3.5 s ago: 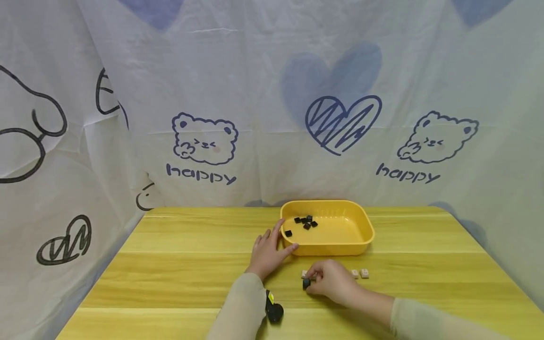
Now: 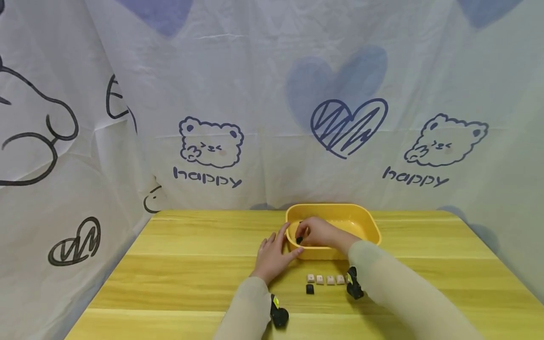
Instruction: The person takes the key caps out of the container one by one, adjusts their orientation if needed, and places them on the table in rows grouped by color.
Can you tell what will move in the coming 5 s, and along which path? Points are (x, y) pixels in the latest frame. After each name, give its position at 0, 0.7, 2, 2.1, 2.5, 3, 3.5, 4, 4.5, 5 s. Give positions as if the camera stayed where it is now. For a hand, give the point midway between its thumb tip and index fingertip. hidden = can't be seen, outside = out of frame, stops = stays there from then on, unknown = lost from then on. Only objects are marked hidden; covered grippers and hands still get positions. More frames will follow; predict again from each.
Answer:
black keycap: (299, 240) (303, 228) (321, 260) (322, 262) (322, 274) (323, 285) stops
right hand: (296, 238) (299, 226) (315, 258) (316, 259) (316, 270) (317, 282) stops

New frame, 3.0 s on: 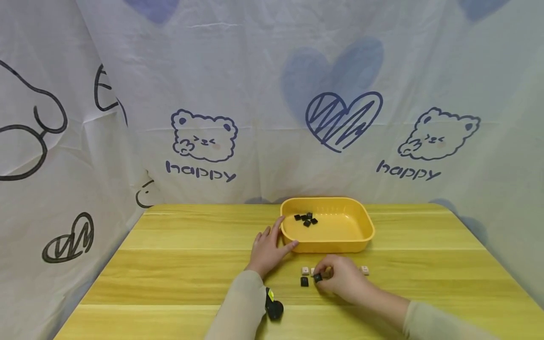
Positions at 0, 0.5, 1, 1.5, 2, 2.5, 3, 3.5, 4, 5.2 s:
right hand: (311, 274) (307, 278) (307, 278) (308, 276) (308, 276) (310, 264) (315, 228) (312, 215) (304, 219) (305, 228)

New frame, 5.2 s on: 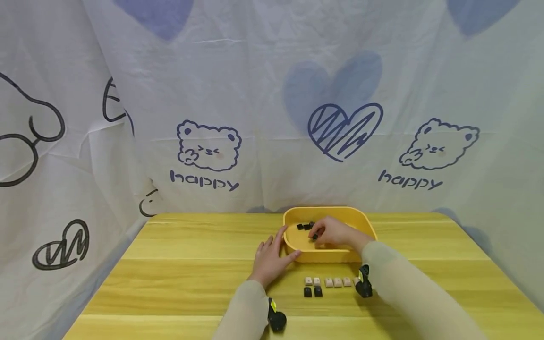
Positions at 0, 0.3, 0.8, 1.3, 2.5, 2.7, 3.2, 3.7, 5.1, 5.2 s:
black keycap: (314, 237) (318, 237) (320, 239) (324, 245) (330, 290) stops
right hand: (308, 237) (312, 236) (313, 238) (318, 243) (324, 287) (323, 289) (323, 290) (324, 286) (314, 234) (313, 233)

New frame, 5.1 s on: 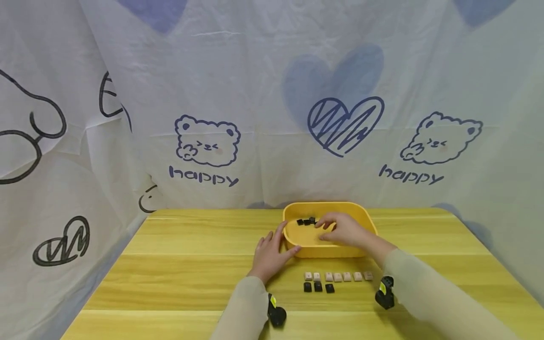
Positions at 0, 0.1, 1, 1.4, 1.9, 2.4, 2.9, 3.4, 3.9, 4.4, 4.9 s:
black keycap: (318, 224) (318, 224) (320, 226) (321, 231) (323, 236) (326, 235) (327, 234) (332, 241) (342, 255) (344, 273) (339, 285)
right hand: (314, 229) (313, 228) (311, 228) (313, 231) (316, 236) (319, 235) (321, 235) (324, 240) (335, 255) (338, 270) (333, 280)

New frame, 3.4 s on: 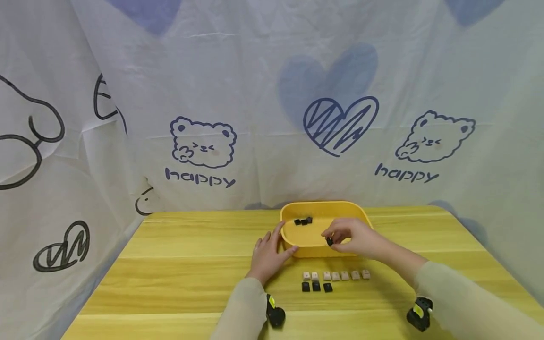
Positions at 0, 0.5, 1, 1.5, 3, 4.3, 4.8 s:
black keycap: (330, 241) (339, 255) (341, 272) (337, 284) stops
right hand: (322, 240) (332, 254) (335, 269) (331, 280) (333, 283) (318, 240) (311, 222)

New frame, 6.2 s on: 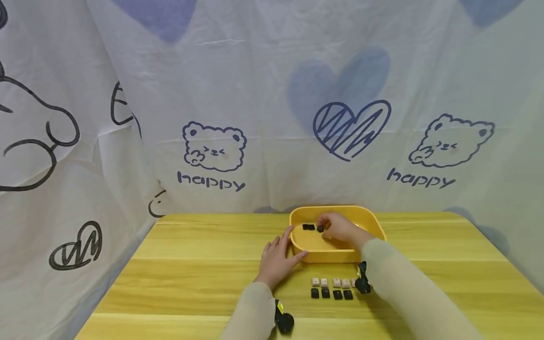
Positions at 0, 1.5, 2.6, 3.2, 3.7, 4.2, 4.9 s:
black keycap: (320, 229) (342, 244) (359, 291) stops
right hand: (315, 228) (334, 245) (352, 286) (351, 289) (350, 289) (348, 267) (324, 229)

